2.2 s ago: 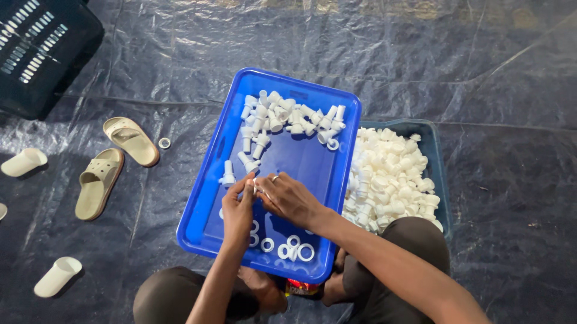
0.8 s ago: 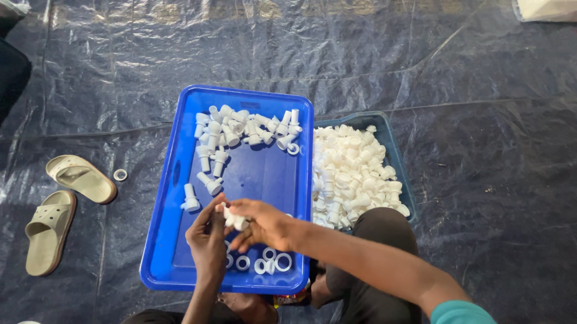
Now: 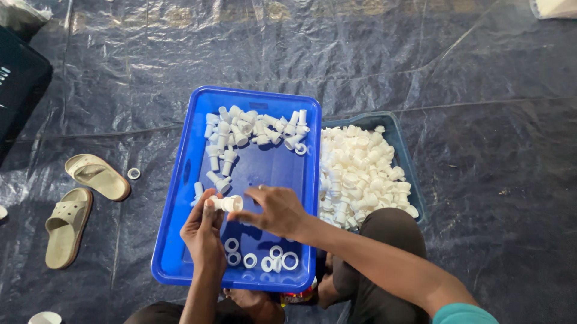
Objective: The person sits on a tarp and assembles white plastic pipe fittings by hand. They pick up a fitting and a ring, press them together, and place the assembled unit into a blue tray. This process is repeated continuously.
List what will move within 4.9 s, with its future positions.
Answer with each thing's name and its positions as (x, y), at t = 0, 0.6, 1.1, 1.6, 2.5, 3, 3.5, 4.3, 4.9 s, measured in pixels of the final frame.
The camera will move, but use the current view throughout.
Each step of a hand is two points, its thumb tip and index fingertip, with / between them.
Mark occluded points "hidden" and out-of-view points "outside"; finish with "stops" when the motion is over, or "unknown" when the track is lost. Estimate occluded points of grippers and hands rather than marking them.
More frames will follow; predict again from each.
right hand: (234, 210)/(255, 208) (232, 224)/(240, 199) (235, 228)/(237, 200) (232, 229)/(237, 200) (228, 210)/(238, 226) (232, 216)/(242, 200) (231, 214)/(239, 200) (236, 195)/(239, 218) (229, 205)/(233, 212)

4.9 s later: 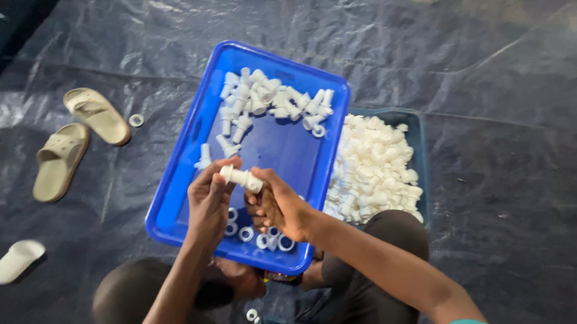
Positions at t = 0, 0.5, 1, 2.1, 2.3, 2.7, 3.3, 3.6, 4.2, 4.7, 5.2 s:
white plastic pipe fitting: (243, 178) (245, 174) (281, 160) hidden hidden hidden hidden hidden hidden hidden hidden
white plastic pipe fitting: (313, 121) (313, 121) (313, 121) (310, 117) (298, 129) (262, 159) (257, 162) (256, 158) (263, 158) (258, 163) (262, 160)
white plastic ring nut: (226, 174) (232, 171) (268, 156) hidden hidden hidden hidden hidden hidden hidden hidden
left hand: (218, 175)/(232, 162) (227, 176)/(234, 162) (238, 177)/(248, 162) (282, 215)/(289, 204) (280, 208)/(283, 201) (247, 168)/(249, 162) (238, 165)/(249, 163) (242, 170)/(244, 155) (244, 168)/(238, 147) (250, 175)/(254, 159) (245, 173)/(245, 159)
right hand: (252, 182)/(250, 189) (244, 186)/(249, 169) (291, 151)/(306, 161) (309, 141)/(301, 128) (304, 150)/(295, 136) (267, 164)/(259, 154) (267, 161)/(255, 158) (267, 151)/(255, 139) (279, 141)/(261, 155) stops

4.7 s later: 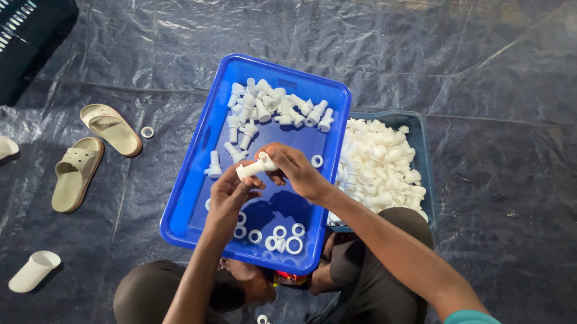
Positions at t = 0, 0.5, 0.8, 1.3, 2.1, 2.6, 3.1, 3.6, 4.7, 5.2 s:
white plastic pipe fitting: (258, 167) (262, 163) (257, 165) (251, 163) (258, 182) (239, 170) (249, 165) (247, 162) (249, 178) (244, 177)
white plastic ring nut: (243, 173) (247, 168) (241, 167) (237, 169) (244, 172) (224, 167) (231, 167) (229, 160) (232, 174) (231, 174)
left hand: (250, 179)/(255, 163) (246, 177)/(245, 163) (229, 168)/(242, 162) (229, 170)/(235, 162) (238, 175)/(240, 165) (215, 169)/(220, 168) (224, 167)/(230, 168) (224, 167)/(234, 155) (223, 171)/(241, 165) (225, 169)/(242, 169)
right hand: (273, 149)/(259, 162) (277, 149)/(263, 159) (273, 153)/(259, 159) (264, 172)/(262, 154) (259, 163)/(255, 181) (252, 187)/(250, 157) (263, 165)/(263, 168) (261, 169)/(265, 170) (253, 184)/(262, 184) (248, 194)/(258, 174)

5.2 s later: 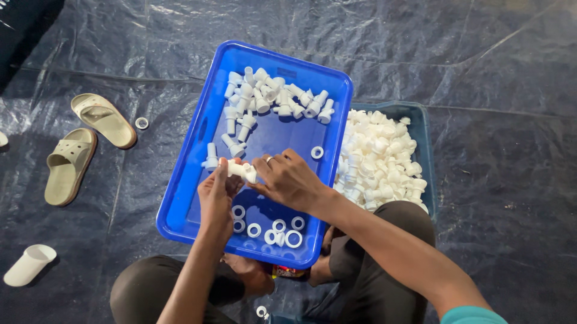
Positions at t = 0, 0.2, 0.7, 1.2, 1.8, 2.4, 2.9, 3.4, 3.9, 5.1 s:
white plastic pipe fitting: (243, 171) (245, 171) (250, 172) (330, 100) (360, 115) hidden hidden hidden hidden hidden
white plastic pipe fitting: (325, 112) (325, 112) (325, 112) (325, 112) (325, 112) (309, 122) (260, 168) (255, 168) (248, 169) (246, 160)
white plastic ring nut: (229, 167) (231, 167) (235, 168) (319, 96) hidden hidden hidden hidden hidden hidden
white plastic ring nut: hidden hidden hidden hidden hidden hidden (249, 172) (244, 167) (236, 169) (234, 162)
left hand: (223, 162)/(240, 162) (221, 164)/(239, 158) (226, 165)/(243, 159) (281, 207)/(279, 186) (281, 221)/(285, 213) (289, 204)/(288, 193) (245, 173)/(251, 166) (243, 168)/(243, 158) (232, 166)/(233, 159) (233, 168)/(230, 157)
right hand: (247, 188)/(257, 167) (253, 172)/(257, 190) (250, 178)/(264, 181) (322, 105)/(334, 113) (353, 122)/(367, 90) (310, 151)/(305, 134) (268, 167)/(256, 163) (263, 168)/(246, 160) (253, 182)/(245, 158) (250, 171)/(249, 147)

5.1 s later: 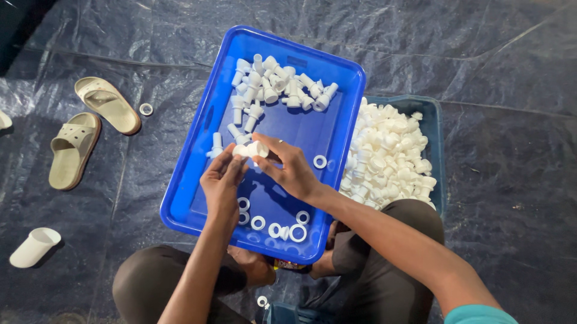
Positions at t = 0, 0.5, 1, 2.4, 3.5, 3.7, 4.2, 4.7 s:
white plastic pipe fitting: (252, 150) (253, 149) (255, 153) (244, 155) (243, 151) (246, 155) (242, 153) (244, 158)
white plastic ring nut: (239, 151) (240, 150) (240, 153) (229, 145) (226, 151) (228, 150) (225, 147) (229, 154)
left hand: (238, 157)/(235, 145) (242, 158)/(236, 144) (237, 155)/(233, 145) (221, 147)/(221, 130) (216, 148)/(225, 138) (218, 150)/(230, 141) (217, 145)/(229, 138) (219, 149)/(233, 147)
right hand: (255, 161)/(255, 136) (262, 144)/(261, 152) (258, 163)/(257, 143) (257, 162)/(252, 166) (258, 162)/(252, 156) (250, 168)/(250, 159) (260, 158)/(256, 154) (252, 175)/(253, 151)

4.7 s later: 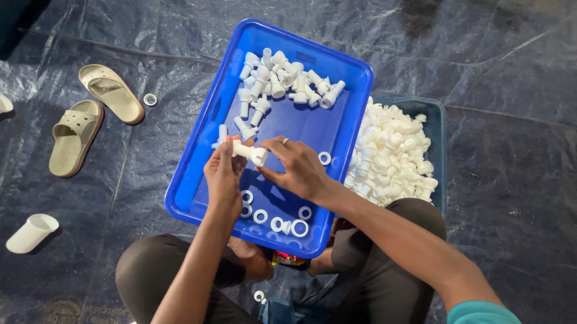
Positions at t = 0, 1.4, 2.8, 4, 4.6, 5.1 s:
blue plastic tray: (272, 138) (272, 138) (272, 138) (272, 138) (288, 129) (218, 94)
white plastic pipe fitting: (250, 153) (251, 145) (256, 156) (281, 153) (410, 99) (375, 96)
white plastic ring nut: (235, 148) (236, 140) (242, 152) (271, 147) (403, 94) hidden
left hand: (226, 143)/(239, 141) (230, 139)/(241, 135) (233, 146)/(252, 143) (268, 153)/(271, 137) (225, 138)/(219, 141) (166, 140)/(166, 134)
right hand: (259, 169)/(261, 145) (257, 159)/(269, 138) (257, 167)/(263, 153) (285, 137)/(297, 168) (405, 98)/(410, 101) (364, 115)/(373, 110)

